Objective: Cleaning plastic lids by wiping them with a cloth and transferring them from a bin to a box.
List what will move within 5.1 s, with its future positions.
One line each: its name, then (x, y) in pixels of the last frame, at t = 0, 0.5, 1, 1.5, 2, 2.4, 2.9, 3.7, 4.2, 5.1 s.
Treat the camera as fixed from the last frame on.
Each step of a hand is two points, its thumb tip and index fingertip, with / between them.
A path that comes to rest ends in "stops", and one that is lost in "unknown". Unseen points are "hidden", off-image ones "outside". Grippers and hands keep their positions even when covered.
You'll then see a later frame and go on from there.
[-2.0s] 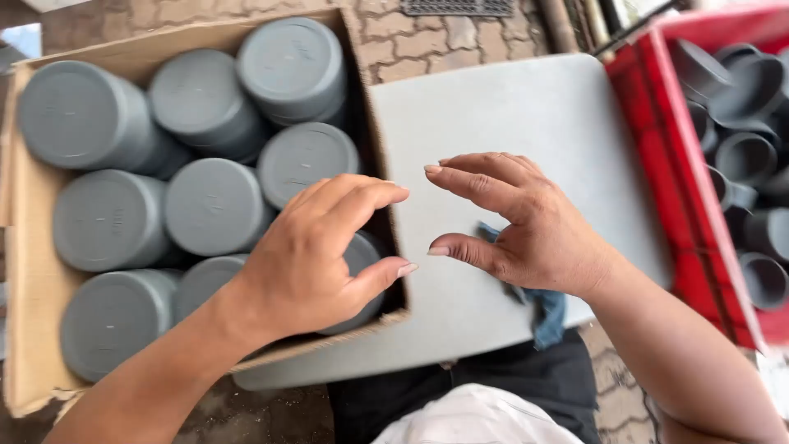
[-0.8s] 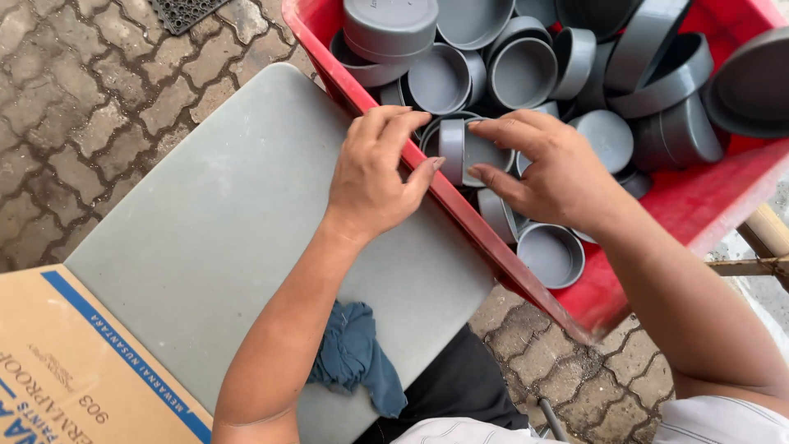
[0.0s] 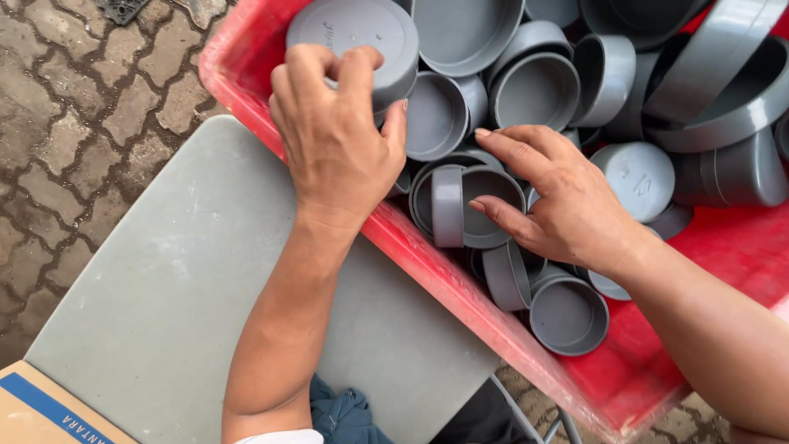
round gray plastic lid: (354, 47) (355, 56) (374, 86) (378, 124) outside outside outside stops
blue cloth: (345, 417) (345, 417) (345, 417) (345, 417) (345, 417) (348, 410) (327, 411) (323, 417) (319, 406) (333, 414)
left hand: (395, 105)/(372, 68) (383, 131)/(316, 35) (414, 163)/(318, 21) (426, 211)/(292, 70) outside outside outside outside stops
right hand: (478, 204)/(480, 133) (395, 137)/(381, 23) (430, 138)/(394, 63) (454, 187)/(399, 98) outside outside outside outside outside outside

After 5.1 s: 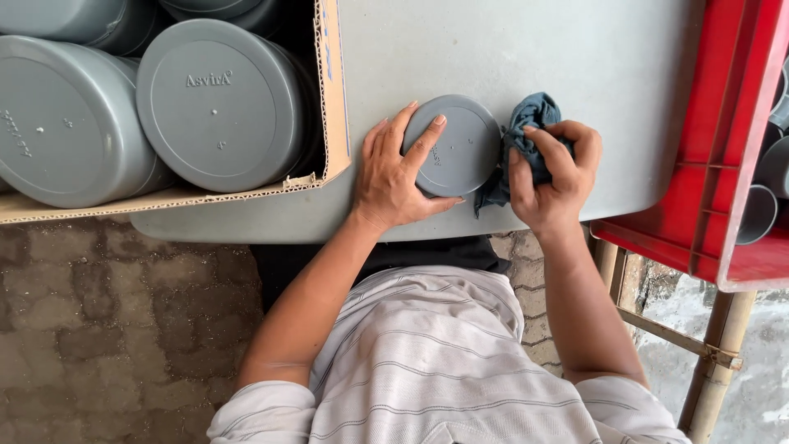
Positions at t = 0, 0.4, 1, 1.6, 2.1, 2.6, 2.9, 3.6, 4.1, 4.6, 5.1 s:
blue cloth: (528, 138) (500, 128) (495, 126) (483, 153) (483, 145) (489, 132) (494, 133) (491, 125) (491, 129) (482, 139) (481, 143)
left hand: (462, 199)/(444, 117) (460, 199)/(444, 119) (458, 196)/(444, 116) (452, 179)/(438, 114) (448, 181)/(428, 157) (445, 179)/(438, 126) (451, 188)/(445, 144) (449, 188)/(444, 160) (446, 190)/(450, 155) (447, 201)/(449, 151) (448, 201)/(448, 145)
right hand: (516, 149)/(524, 129) (481, 146)/(489, 129) (476, 149)/(484, 138) (440, 205)/(445, 193) (444, 191)/(457, 166) (458, 163)/(474, 134) (472, 156)/(484, 136) (464, 151)/(478, 128) (482, 130)/(495, 113) (466, 147)/(482, 132) (462, 159)/(478, 153)

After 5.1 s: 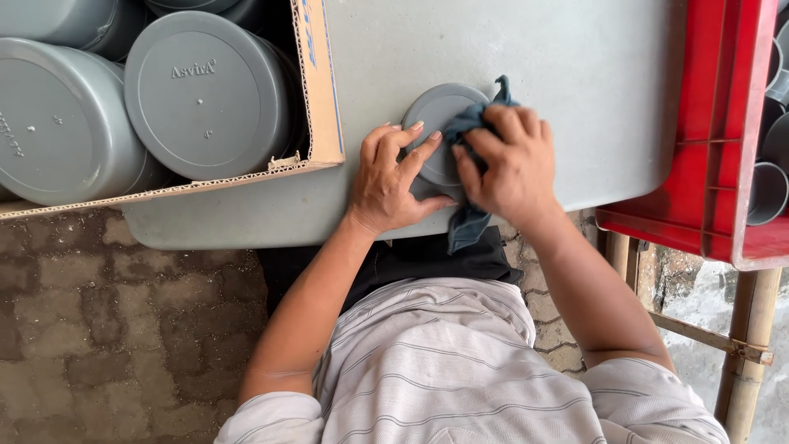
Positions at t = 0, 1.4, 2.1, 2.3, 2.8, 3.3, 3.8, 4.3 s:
blue cloth: (472, 130) (480, 129) (492, 129) (485, 132) (487, 132) (502, 129) (492, 148) (487, 154)
left hand: (445, 196)/(439, 136) (448, 193)/(429, 119) (449, 191)/(444, 145) (449, 189)/(443, 147) (449, 188)/(441, 146) (450, 193)/(442, 150) (439, 190)/(446, 156) (443, 189)/(448, 152)
right hand: (454, 149)/(470, 142) (460, 150)/(458, 125) (463, 153)/(458, 149) (460, 167)/(452, 162) (461, 163)/(454, 160) (487, 143)/(484, 128) (481, 141)/(475, 130) (474, 168)/(473, 152)

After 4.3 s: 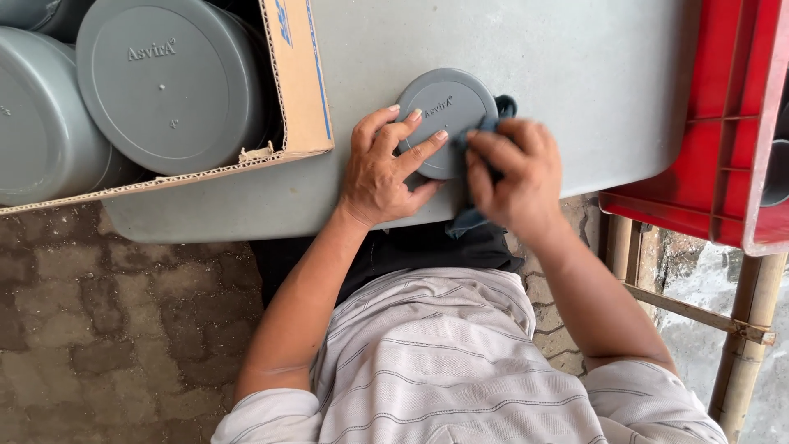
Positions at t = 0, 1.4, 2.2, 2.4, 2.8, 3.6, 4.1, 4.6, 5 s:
blue cloth: (485, 138) (508, 134) (511, 123) (508, 131) (511, 138) (490, 149) (495, 143) (496, 162) (498, 165)
left hand: (439, 175)/(443, 136) (466, 172)/(441, 108) (457, 141)/(458, 94) (452, 139)/(448, 105) (449, 139)/(439, 67) (477, 156)/(442, 80) (489, 168)/(455, 81) (477, 170)/(448, 79) (459, 144)/(443, 71)
right hand: (471, 153)/(469, 136) (527, 132)/(517, 94) (519, 140)/(512, 100) (532, 124)/(517, 94) (535, 129)/(523, 88) (502, 166)/(500, 117) (495, 176)/(508, 120) (490, 191)/(508, 138) (486, 203)/(501, 165)

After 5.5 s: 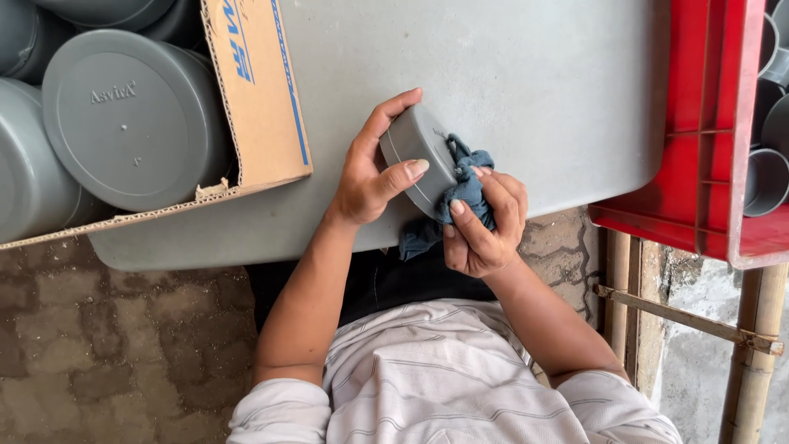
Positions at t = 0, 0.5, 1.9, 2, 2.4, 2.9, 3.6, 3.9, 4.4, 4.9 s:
round gray plastic lid: (420, 159) (422, 156) (437, 153) (434, 146) (438, 150) (435, 145) (433, 171) (432, 162) (431, 144) (427, 159)
blue cloth: (466, 191) (464, 187) (485, 179) (483, 175) (487, 171) (487, 158) (474, 166) (477, 174) (480, 157) (491, 139)
left hand: (422, 169)/(416, 100) (412, 158)/(411, 95) (458, 199)/(430, 104) (453, 184)/(450, 121) (453, 185)/(429, 98) (430, 164)/(432, 109) (451, 197)/(463, 154) (428, 190)/(436, 133) (412, 165)/(418, 123) (415, 132)/(392, 118)
right hand: (450, 229)/(449, 205) (441, 223)/(438, 201) (462, 213)/(466, 192) (460, 210)/(462, 186) (466, 209)/(470, 181) (477, 193)/(474, 160) (461, 214)/(452, 188) (487, 196)/(484, 160) (471, 188)/(472, 156) (466, 153)/(499, 127)

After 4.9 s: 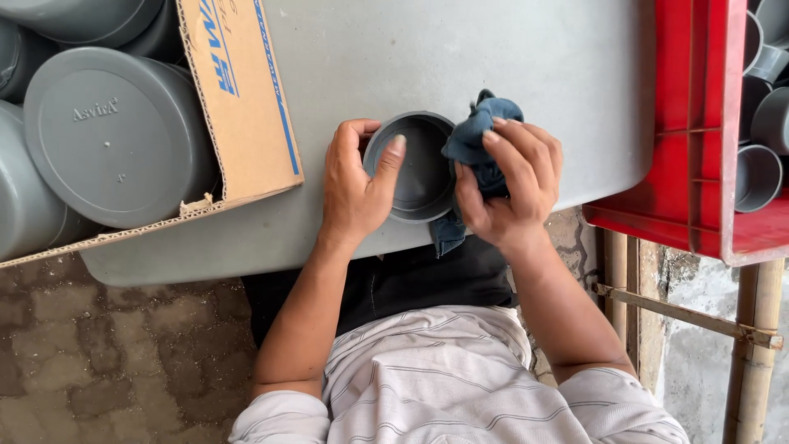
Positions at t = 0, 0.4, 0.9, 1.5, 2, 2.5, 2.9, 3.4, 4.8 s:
blue cloth: (477, 146) (469, 153) (485, 167) (492, 153) (442, 136) (439, 124) (441, 132) (441, 127) (475, 189)
left hand: (402, 141)/(379, 127) (413, 144)/(400, 105) (410, 129)/(411, 118) (396, 121)/(401, 109) (411, 118)/(411, 113) (412, 124)/(411, 125) (408, 124)/(406, 126) (405, 122)/(406, 124) (392, 143)/(407, 123)
right hand: (453, 160)/(484, 134) (456, 157)/(465, 143) (483, 157)/(502, 151) (506, 142)/(509, 139) (439, 161)/(436, 150) (440, 143)/(453, 123) (434, 148)/(446, 121) (441, 147)/(440, 143) (450, 155)/(472, 151)

